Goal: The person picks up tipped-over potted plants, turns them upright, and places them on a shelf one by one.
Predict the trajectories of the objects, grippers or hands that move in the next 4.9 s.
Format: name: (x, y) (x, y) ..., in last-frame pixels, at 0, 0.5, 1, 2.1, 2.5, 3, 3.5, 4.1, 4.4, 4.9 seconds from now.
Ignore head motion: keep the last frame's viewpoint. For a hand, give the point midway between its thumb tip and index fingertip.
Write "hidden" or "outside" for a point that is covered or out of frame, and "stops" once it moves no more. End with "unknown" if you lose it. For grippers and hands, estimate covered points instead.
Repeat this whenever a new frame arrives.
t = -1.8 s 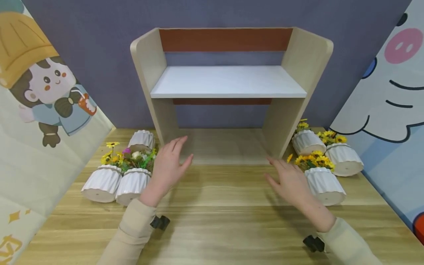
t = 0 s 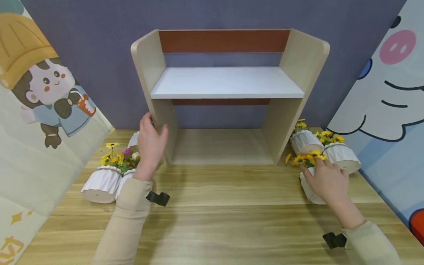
right hand: (312, 166) (316, 168) (319, 172) (317, 171) (320, 169) (320, 169) (329, 176) (338, 183) (338, 179) (330, 175)

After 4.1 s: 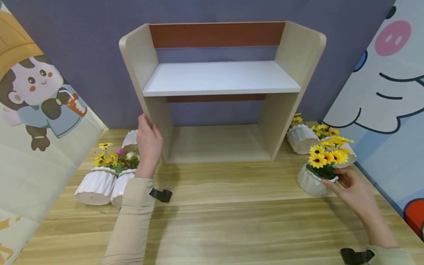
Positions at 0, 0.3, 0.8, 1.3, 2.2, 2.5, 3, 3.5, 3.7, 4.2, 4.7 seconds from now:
white ribbed pot of yellow flowers: (318, 174) (318, 175) (318, 175) (318, 174) (312, 167) (305, 161) (295, 157) (277, 146) (272, 139) (259, 122) (244, 100)
right hand: (334, 177) (334, 173) (326, 170) (327, 170) (322, 160) (317, 155) (306, 149) (285, 136) (278, 129) (265, 111) (248, 88)

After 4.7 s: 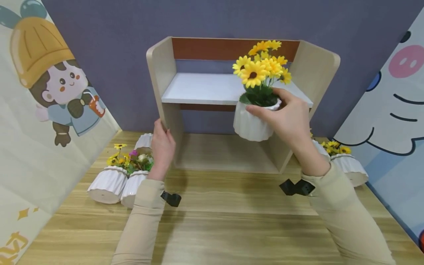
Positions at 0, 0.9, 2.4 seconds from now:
white ribbed pot of yellow flowers: (256, 110) (235, 84) (203, 72)
right hand: (260, 99) (238, 71) (204, 58)

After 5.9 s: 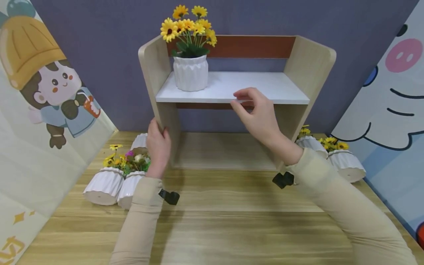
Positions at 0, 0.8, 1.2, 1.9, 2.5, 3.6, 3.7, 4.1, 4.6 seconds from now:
right hand: (235, 98) (277, 119) (295, 128) (317, 139) (331, 146) (341, 156) stops

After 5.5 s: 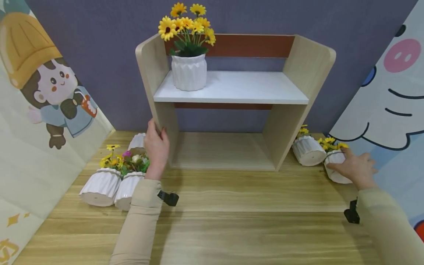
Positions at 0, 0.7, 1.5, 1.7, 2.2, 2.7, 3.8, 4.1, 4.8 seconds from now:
white ribbed pot of yellow flowers: (339, 162) (343, 163) (344, 164) (341, 163) (339, 165) (341, 169) (342, 176) stops
right hand: (340, 154) (348, 161) (351, 167) (349, 166) (347, 169) (349, 175) (355, 183) (355, 177) (351, 173)

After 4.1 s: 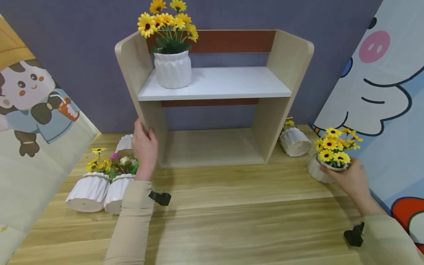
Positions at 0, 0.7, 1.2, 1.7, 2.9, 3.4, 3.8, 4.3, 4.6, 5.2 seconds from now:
white ribbed pot of yellow flowers: (327, 165) (326, 164) (330, 160) (328, 153) (303, 131) (285, 108) (267, 91) (256, 77) (249, 74) (240, 70)
right hand: (337, 164) (334, 161) (339, 156) (336, 148) (308, 127) (291, 97) (274, 77) (261, 63) (254, 61) (243, 56)

